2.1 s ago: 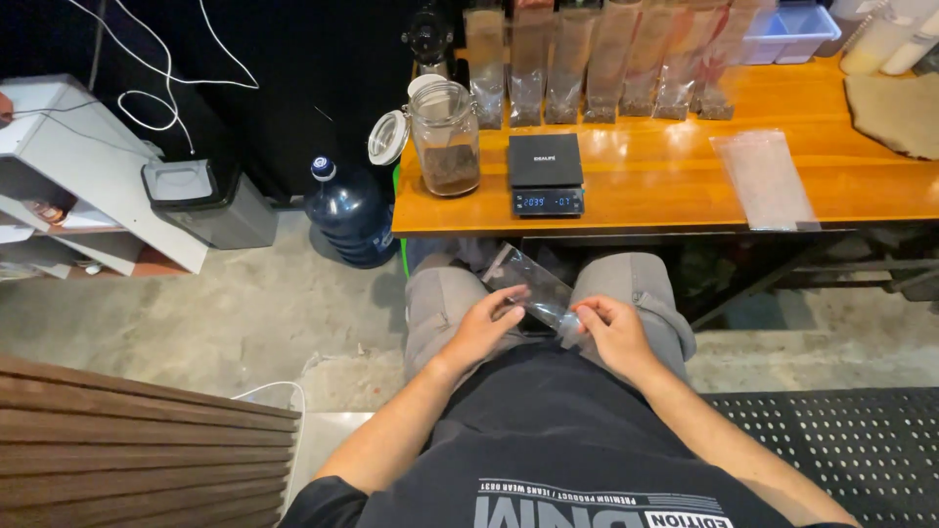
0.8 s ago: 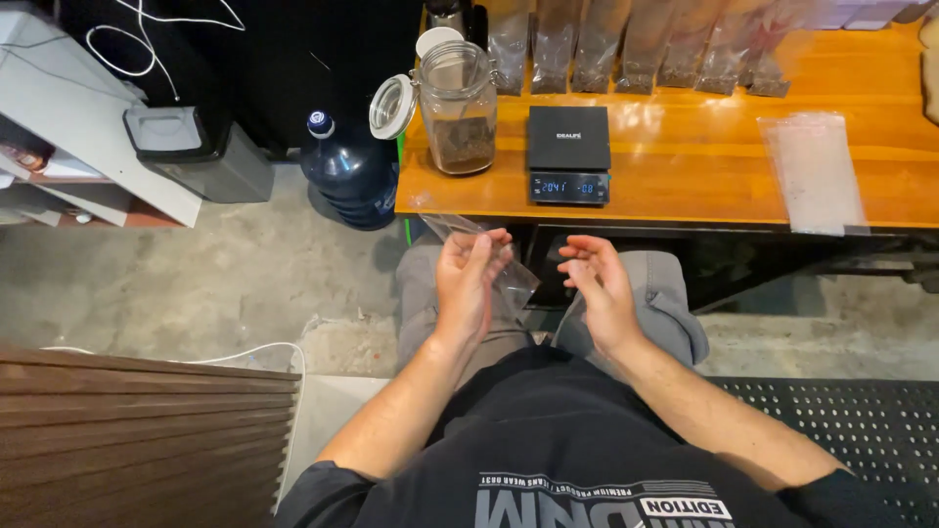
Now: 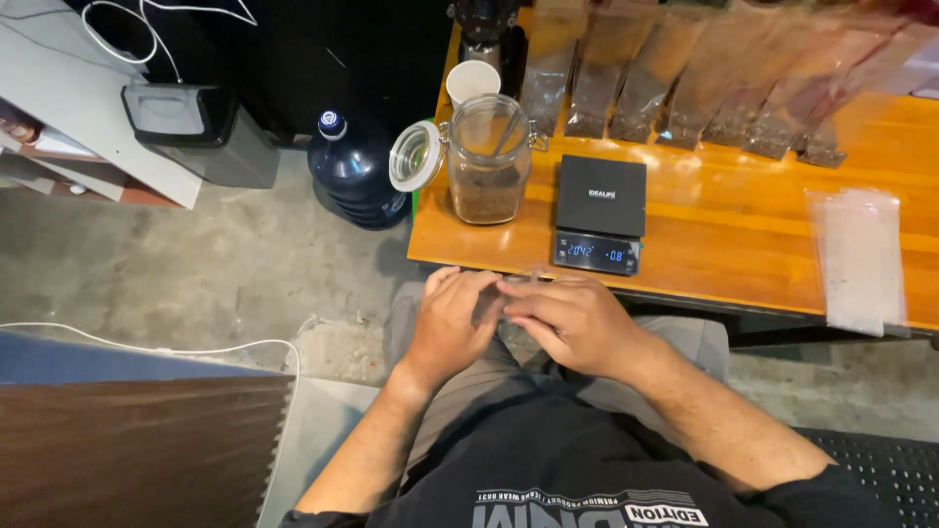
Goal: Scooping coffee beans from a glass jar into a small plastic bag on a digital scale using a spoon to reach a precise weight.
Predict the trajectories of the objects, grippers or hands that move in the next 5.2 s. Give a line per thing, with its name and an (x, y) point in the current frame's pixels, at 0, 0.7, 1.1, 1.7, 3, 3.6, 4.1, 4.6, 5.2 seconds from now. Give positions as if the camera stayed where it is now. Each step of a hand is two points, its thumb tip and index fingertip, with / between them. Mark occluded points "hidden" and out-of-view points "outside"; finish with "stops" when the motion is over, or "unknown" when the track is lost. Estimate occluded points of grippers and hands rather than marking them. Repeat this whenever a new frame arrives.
small clear plastic bag: (502, 292) (512, 281) (519, 297) (517, 296) (498, 302) (498, 295) (489, 279) (486, 280) (468, 245)
long metal spoon: (506, 135) (506, 135) (506, 135) (506, 135) (502, 145) hidden hidden (467, 158) (499, 135)
left hand: (502, 301)/(500, 281) (422, 282)/(437, 277) (515, 326)/(518, 273) (516, 324)/(518, 287) (510, 322)/(511, 295) (507, 308)/(508, 280) (507, 289)/(503, 262) (504, 292)/(504, 265) (488, 277)/(484, 247)
right hand: (510, 314)/(505, 308) (577, 286)/(550, 259) (534, 314)/(506, 289) (578, 225)/(566, 213) (496, 118)/(524, 110) (493, 121)/(502, 139) (484, 123)/(490, 138) (481, 125)/(483, 140) (532, 84)/(524, 84)

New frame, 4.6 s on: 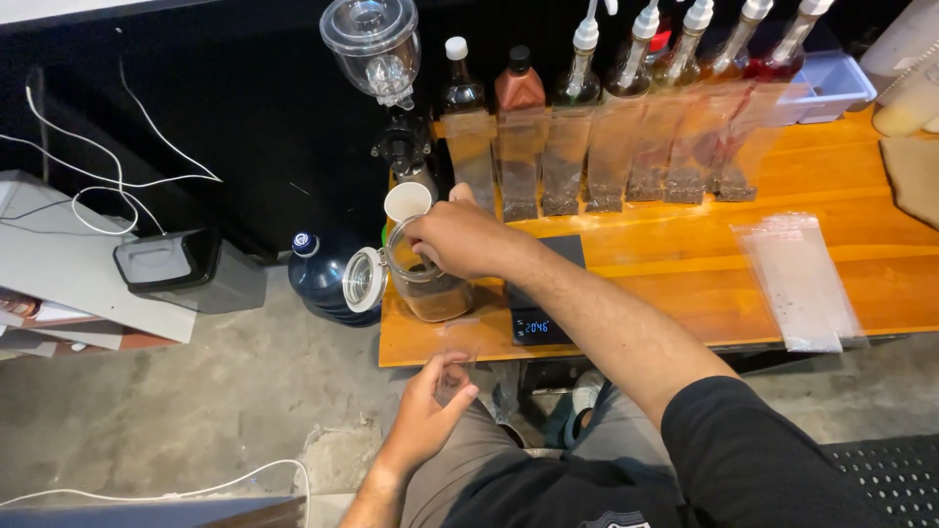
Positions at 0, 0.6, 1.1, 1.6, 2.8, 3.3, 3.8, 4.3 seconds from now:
small clear plastic bag: (453, 378) (431, 348) (421, 335) (419, 324) (420, 319) (365, 320) (367, 327) (390, 326)
long metal spoon: (424, 260) (445, 236) (457, 222) (469, 198) (430, 225) (428, 237) (433, 241) (459, 216)
left hand: (472, 387)/(468, 360) (455, 376)/(446, 346) (446, 365)/(439, 338) (442, 354)/(441, 338) (443, 342)/(439, 325) (397, 344)/(389, 329) (403, 349)/(396, 334) (419, 343)/(416, 326)
right hand: (417, 244)/(422, 255) (454, 200)/(448, 201) (495, 174)/(486, 172) (506, 154)/(499, 156) (464, 159)/(457, 163) (427, 215)/(430, 214) (439, 204)/(441, 214) (490, 165)/(487, 172)

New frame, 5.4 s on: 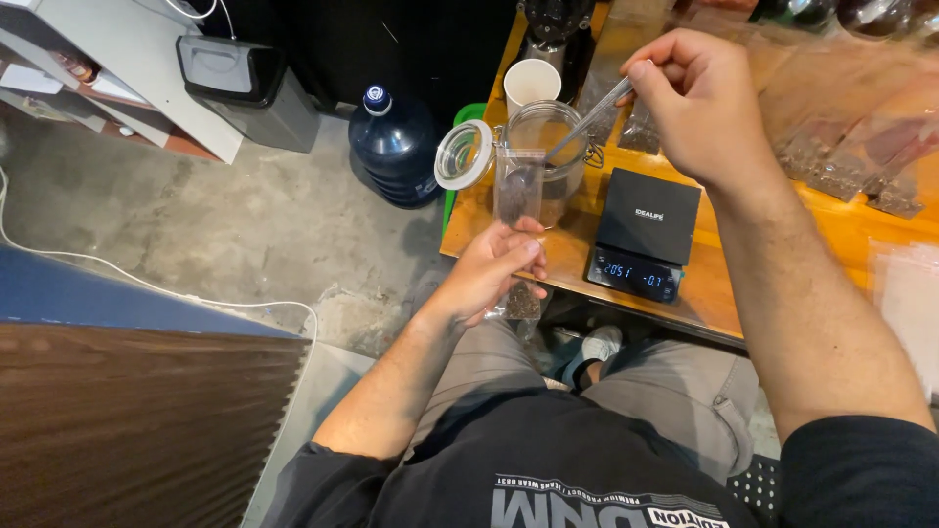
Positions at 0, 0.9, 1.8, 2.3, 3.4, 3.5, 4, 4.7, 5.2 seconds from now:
small clear plastic bag: (518, 219) (361, 175) (486, 229) (510, 220) (515, 211) (517, 209) (537, 228) stops
long metal spoon: (584, 125) (539, 153) (618, 112) (648, 76) (619, 58) (618, 57) (608, 132) (612, 133) (621, 102)
left hand: (537, 247)/(539, 235) (419, 213)/(400, 193) (510, 245)/(510, 230) (527, 238)/(531, 229) (536, 224)/(538, 213) (537, 224)/(539, 213) (565, 198)/(566, 196) (564, 197)/(568, 194) (557, 202)/(561, 198)
right hand: (631, 66)/(627, 73) (540, 135)/(540, 143) (682, 66)/(675, 76) (722, 25)/(733, 39) unknown

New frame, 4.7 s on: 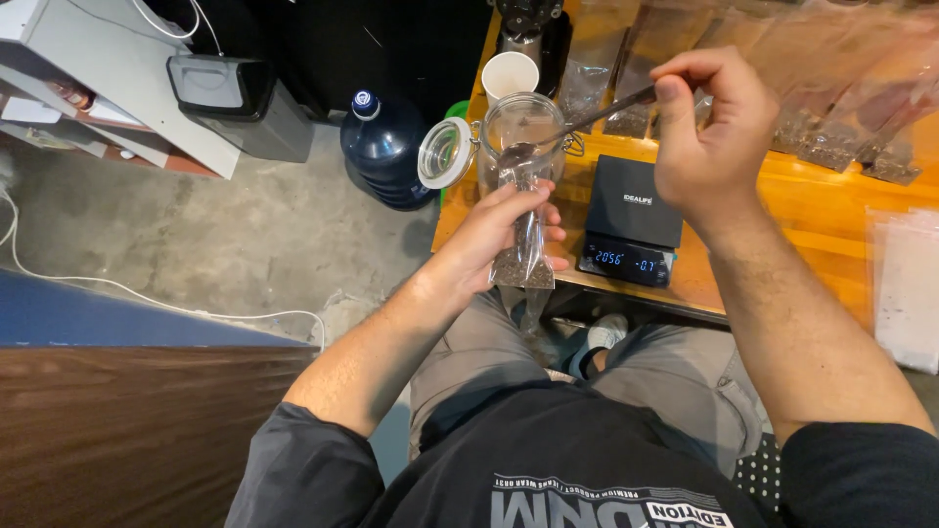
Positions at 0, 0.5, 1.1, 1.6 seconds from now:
small clear plastic bag: (524, 223) (517, 221) (497, 189) (401, 165)
long metal spoon: (587, 120) (593, 89) (592, 79) (540, 127)
left hand: (546, 189)/(551, 185) (539, 194)/(545, 190) (501, 184)/(526, 182) (433, 182)/(443, 169)
right hand: (675, 68)/(666, 72) (674, 52)/(665, 51) (658, 37)/(650, 43) (564, 82)/(559, 91)

